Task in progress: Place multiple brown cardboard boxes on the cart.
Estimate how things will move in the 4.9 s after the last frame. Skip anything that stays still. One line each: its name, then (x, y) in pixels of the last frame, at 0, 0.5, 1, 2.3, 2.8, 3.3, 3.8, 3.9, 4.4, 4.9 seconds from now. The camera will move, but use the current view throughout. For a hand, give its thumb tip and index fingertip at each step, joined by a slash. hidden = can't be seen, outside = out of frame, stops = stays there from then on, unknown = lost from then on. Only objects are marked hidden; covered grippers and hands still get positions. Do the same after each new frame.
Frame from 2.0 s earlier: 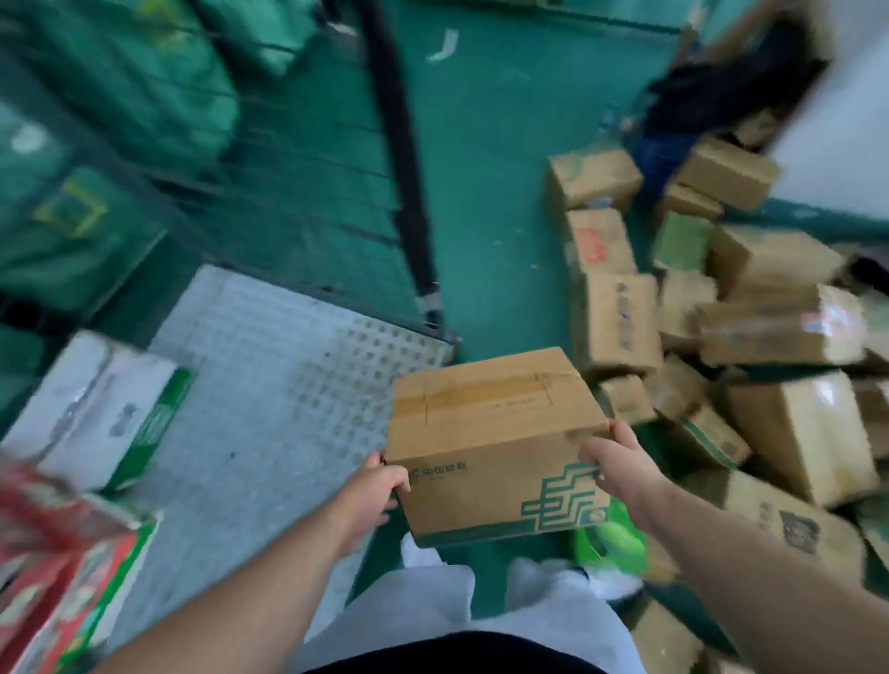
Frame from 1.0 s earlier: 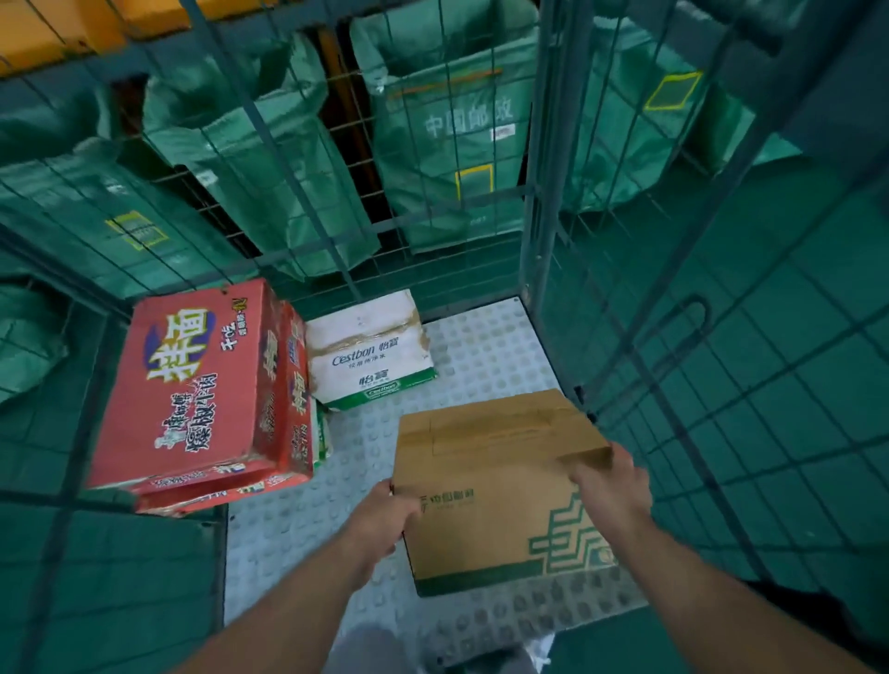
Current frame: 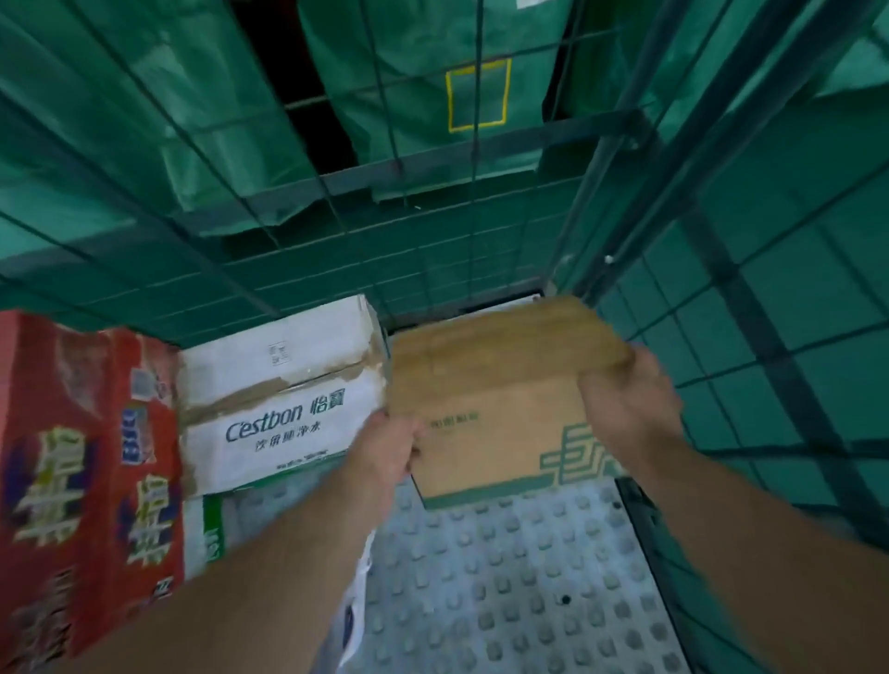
brown cardboard box with green print: (507, 400) (503, 319) (496, 316) stops
left hand: (418, 437)/(421, 425) (460, 371)/(456, 368) (463, 429)/(438, 395) unknown
right hand: (586, 369)/(606, 359) (535, 416)/(538, 404) (507, 604)/(497, 595) unknown

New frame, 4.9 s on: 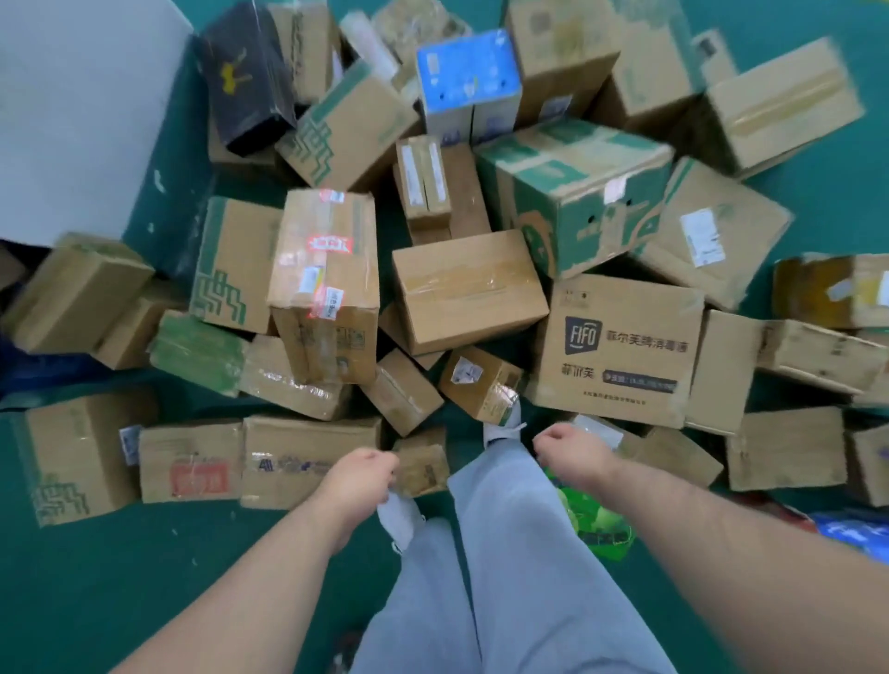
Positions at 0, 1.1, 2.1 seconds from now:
brown cardboard box with green print: (468, 289) (485, 325) outside
left hand: (390, 459)/(397, 469) (407, 389)/(395, 339) outside
right hand: (544, 441)/(538, 453) (581, 304)/(577, 310) outside

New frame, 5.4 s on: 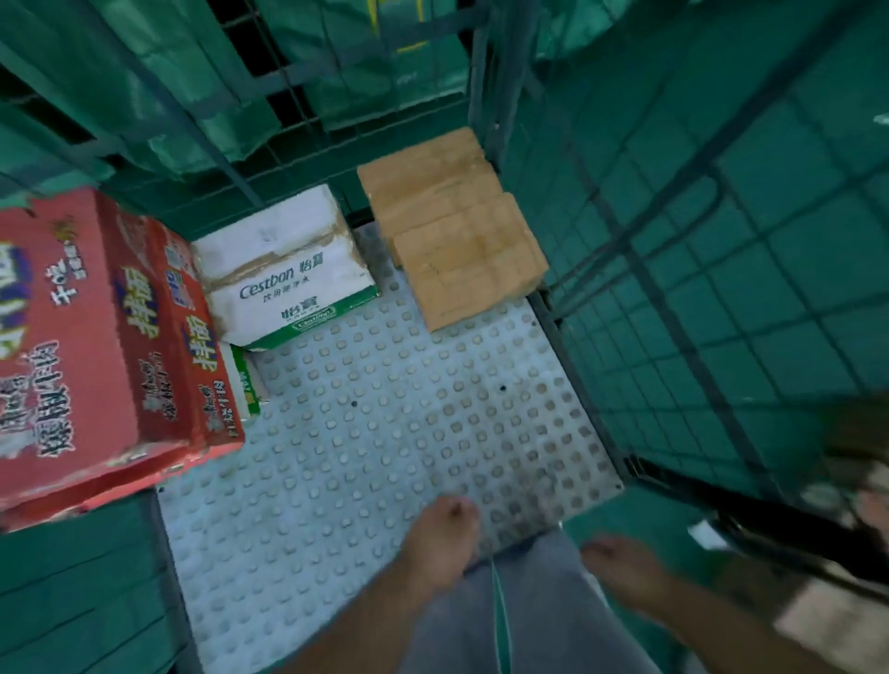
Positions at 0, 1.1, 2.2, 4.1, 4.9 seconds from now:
left hand: (471, 505)/(480, 527) outside outside outside outside
right hand: (579, 537)/(585, 556) outside outside outside outside

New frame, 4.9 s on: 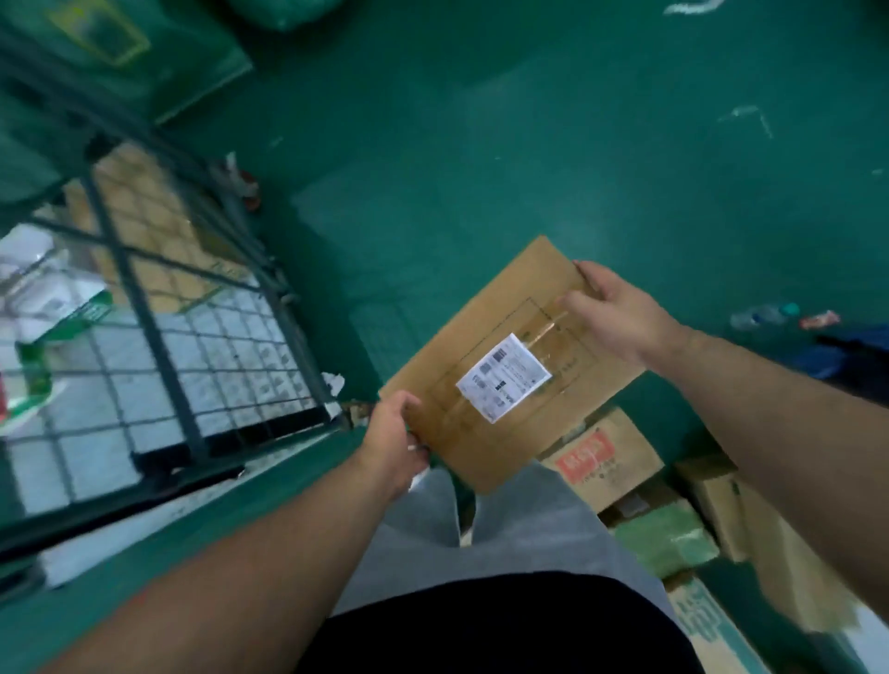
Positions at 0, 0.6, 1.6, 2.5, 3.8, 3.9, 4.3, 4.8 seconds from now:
brown cardboard box with green print and white label: (507, 368) (227, 656) outside outside (45, 366) (45, 366) (45, 366) hidden
left hand: (423, 406)/(422, 406) outside outside outside outside/(20, 456) outside/(12, 486) outside outside
right hand: (563, 294)/(562, 266) outside/(243, 610) outside outside (38, 404)/(77, 402) (20, 436)/(56, 436) outside outside

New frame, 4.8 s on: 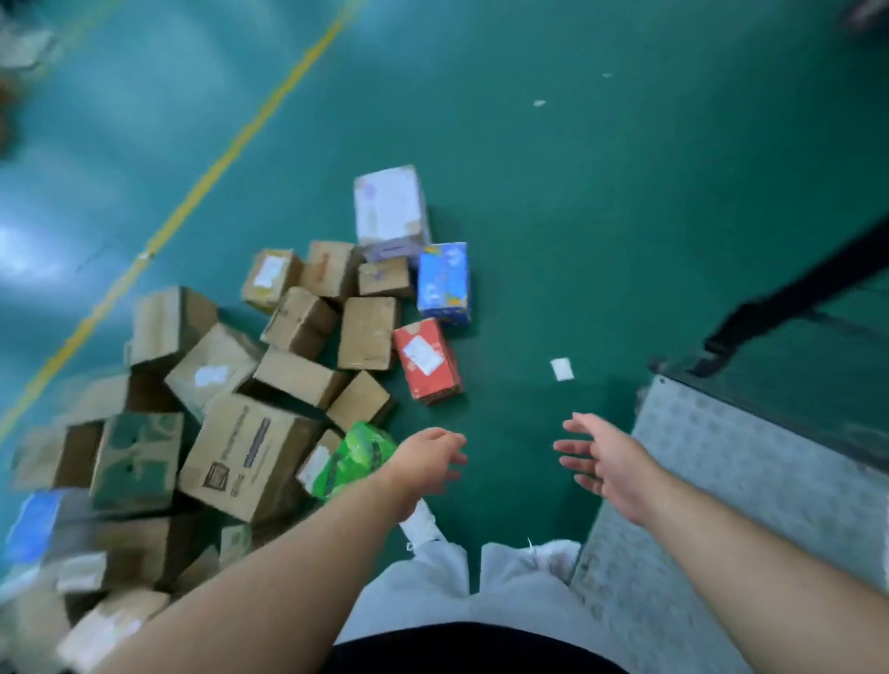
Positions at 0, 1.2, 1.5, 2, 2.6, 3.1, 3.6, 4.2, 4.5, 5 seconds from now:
taped HYNAUT cardboard box: (114, 630) (114, 630) (114, 630) (114, 630) (114, 630) (114, 630) (114, 630) (114, 630) outside outside
left hand: (459, 437)/(465, 445) (166, 637)/(187, 627) outside outside outside outside outside outside outside outside
right hand: (575, 418)/(561, 427) (204, 420)/(215, 439) (110, 535)/(129, 550) outside outside outside outside outside outside outside

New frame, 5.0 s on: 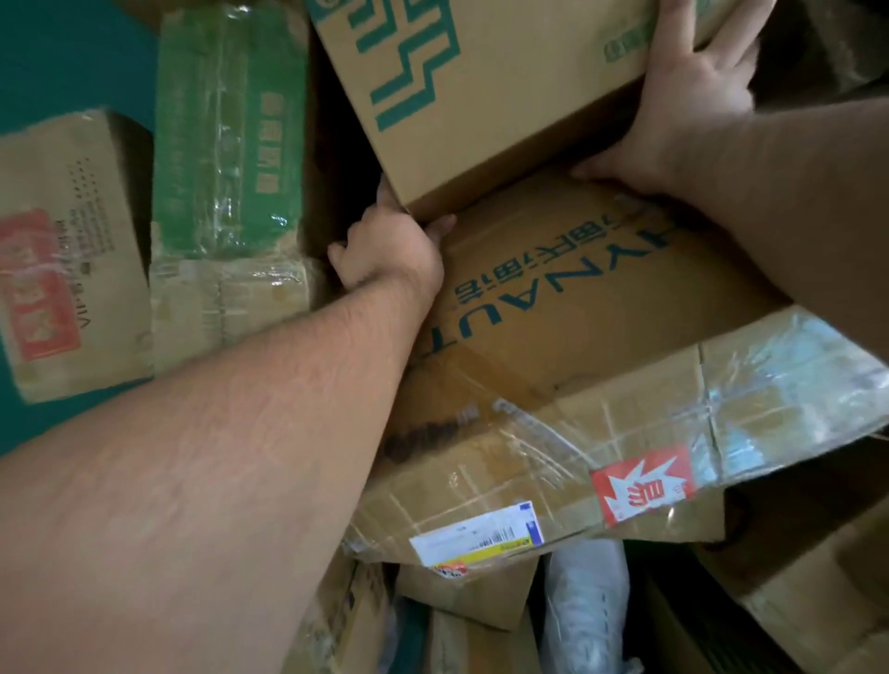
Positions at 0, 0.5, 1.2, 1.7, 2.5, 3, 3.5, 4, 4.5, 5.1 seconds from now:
brown cardboard box with green print: (507, 83) (610, 44) hidden hidden hidden hidden outside outside outside outside
taped HYNAUT cardboard box: (597, 368) outside outside outside hidden hidden hidden hidden hidden hidden
left hand: (445, 208)/(393, 188) (483, 236)/(436, 174) unknown
right hand: (574, 178)/(656, 1) outside unknown

